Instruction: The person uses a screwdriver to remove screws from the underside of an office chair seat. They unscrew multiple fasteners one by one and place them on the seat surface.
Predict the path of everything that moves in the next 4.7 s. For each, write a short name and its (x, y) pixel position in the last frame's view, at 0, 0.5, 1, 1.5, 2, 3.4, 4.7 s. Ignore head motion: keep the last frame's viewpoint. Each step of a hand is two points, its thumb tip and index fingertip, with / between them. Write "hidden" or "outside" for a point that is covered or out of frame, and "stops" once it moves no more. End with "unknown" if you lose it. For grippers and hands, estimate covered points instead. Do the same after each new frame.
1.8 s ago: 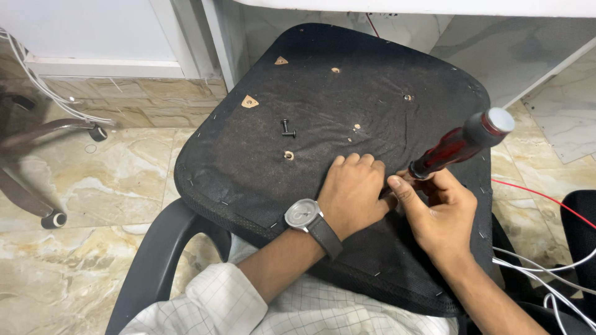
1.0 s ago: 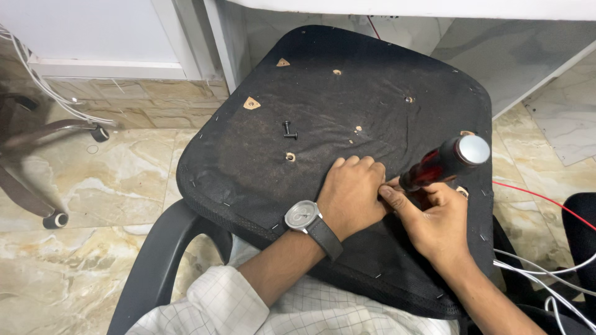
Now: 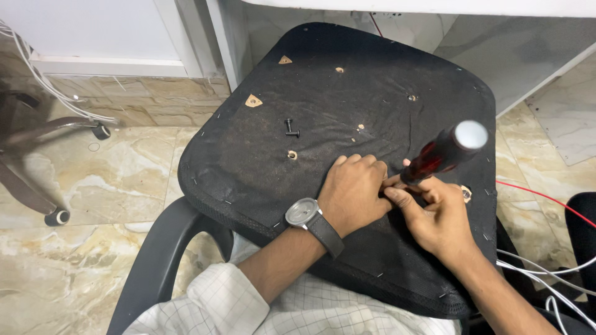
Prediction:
red and black screwdriver: (438, 156) (450, 141) (457, 176) (463, 135) (462, 121) (470, 146) (455, 157)
left hand: (386, 199)/(376, 186) (395, 194)/(386, 175) (400, 200)/(381, 187) (397, 191)/(379, 181) (400, 191)/(379, 180) (399, 192)/(380, 178) (392, 182)/(381, 180)
right hand: (391, 194)/(389, 187) (400, 177)/(412, 146) (404, 165)/(408, 188) (409, 156)/(432, 169) (424, 114)/(433, 126) (432, 142)/(432, 150) (396, 138)/(402, 170)

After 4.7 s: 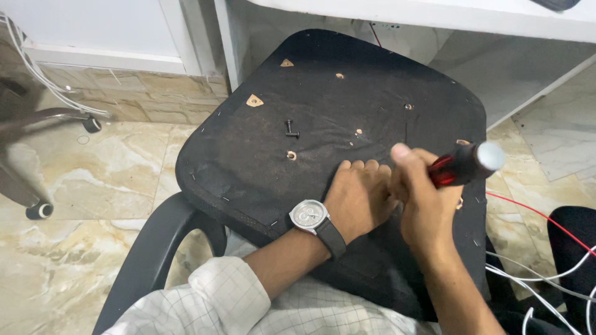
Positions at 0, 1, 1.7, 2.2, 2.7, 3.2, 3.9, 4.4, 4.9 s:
red and black screwdriver: (453, 168) (431, 197) (453, 165) (445, 159) (454, 157) (459, 157) (448, 159) (450, 148) (458, 145)
right hand: (398, 148)/(402, 179) (366, 196)/(390, 174) (389, 186)/(402, 184) (395, 187)/(400, 181) (398, 185)/(404, 182) (401, 184)/(408, 180) (395, 189)/(395, 185) (398, 185)/(400, 182) (393, 183)/(399, 179)

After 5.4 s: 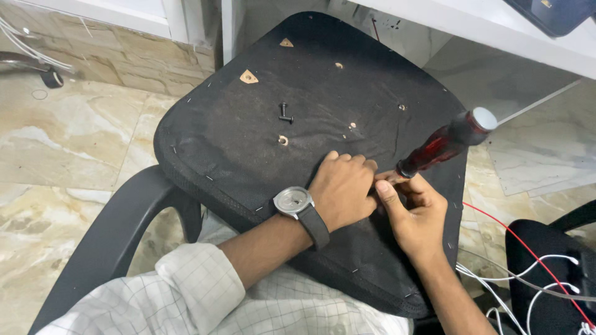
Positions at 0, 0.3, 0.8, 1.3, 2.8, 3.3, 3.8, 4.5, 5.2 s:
red and black screwdriver: (438, 148) (432, 156) (423, 152) (428, 159) (476, 158) (484, 160) (457, 173) (446, 162) (427, 164)
left hand: (371, 196)/(366, 178) (376, 194)/(368, 180) (378, 200)/(369, 184) (377, 200)/(364, 188) (376, 197)/(367, 184) (366, 205)/(367, 196) (374, 204)/(365, 187) stops
right hand: (381, 186)/(381, 182) (377, 187)/(384, 173) (378, 191)/(385, 183) (378, 189)/(385, 181) (408, 180)/(409, 175) (414, 178)/(416, 175) (394, 191)/(398, 184) (390, 188)/(394, 183) (380, 192)/(384, 189)

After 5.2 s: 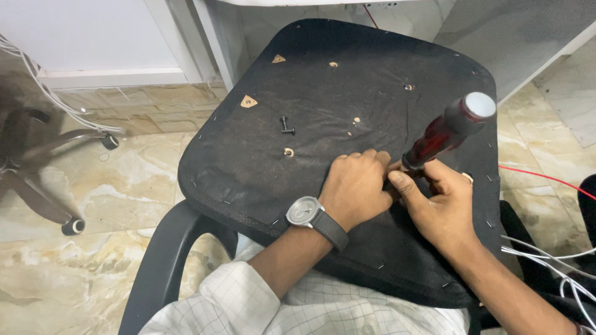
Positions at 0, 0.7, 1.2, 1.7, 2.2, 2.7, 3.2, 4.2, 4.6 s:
red and black screwdriver: (440, 136) (436, 148) (407, 156) (430, 134) (441, 116) (431, 140) (427, 128) (435, 142) (443, 132)

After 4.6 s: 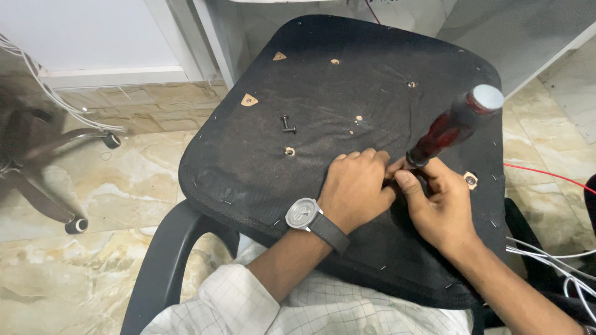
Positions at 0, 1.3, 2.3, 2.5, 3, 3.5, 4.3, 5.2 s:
red and black screwdriver: (445, 131) (477, 136) (458, 129) (447, 136) (457, 144) (434, 148) (430, 160) (428, 156)
left hand: (387, 189)/(380, 174) (390, 193)/(381, 182) (399, 197)/(389, 167) (399, 196)/(387, 162) (394, 195)/(392, 168) (398, 184)/(389, 166) (395, 188)/(389, 169) (395, 182)/(386, 170)
right hand: (397, 174)/(394, 169) (406, 171)/(415, 164) (402, 173)/(407, 167) (399, 176)/(406, 170) (400, 175)/(406, 168) (391, 181)/(398, 172) (392, 183)/(403, 179) (389, 185)/(390, 174)

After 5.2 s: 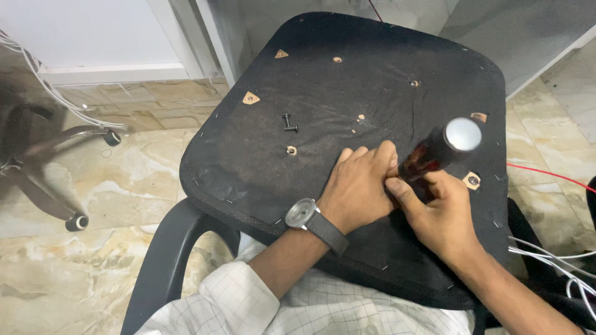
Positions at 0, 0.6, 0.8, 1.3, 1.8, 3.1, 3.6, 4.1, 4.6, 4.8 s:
red and black screwdriver: (431, 154) (437, 161) (446, 153) (450, 147) (449, 152) (441, 146) (447, 148) (440, 147) (479, 141) (475, 142)
left hand: (397, 181)/(389, 168) (396, 182)/(389, 168) (397, 191)/(390, 165) (401, 192)/(390, 161) (399, 192)/(390, 162) (397, 184)/(389, 166) (392, 191)/(391, 163) (394, 188)/(388, 163) (398, 193)/(390, 164) (400, 191)/(390, 162)
right hand: (392, 183)/(393, 172) (390, 183)/(394, 174) (395, 181)/(397, 173) (393, 177)/(405, 171) (394, 178)/(400, 173) (393, 173)/(402, 174) (397, 177)/(404, 170) (395, 180)/(396, 171) (405, 168)/(394, 168) (406, 167)/(399, 165)

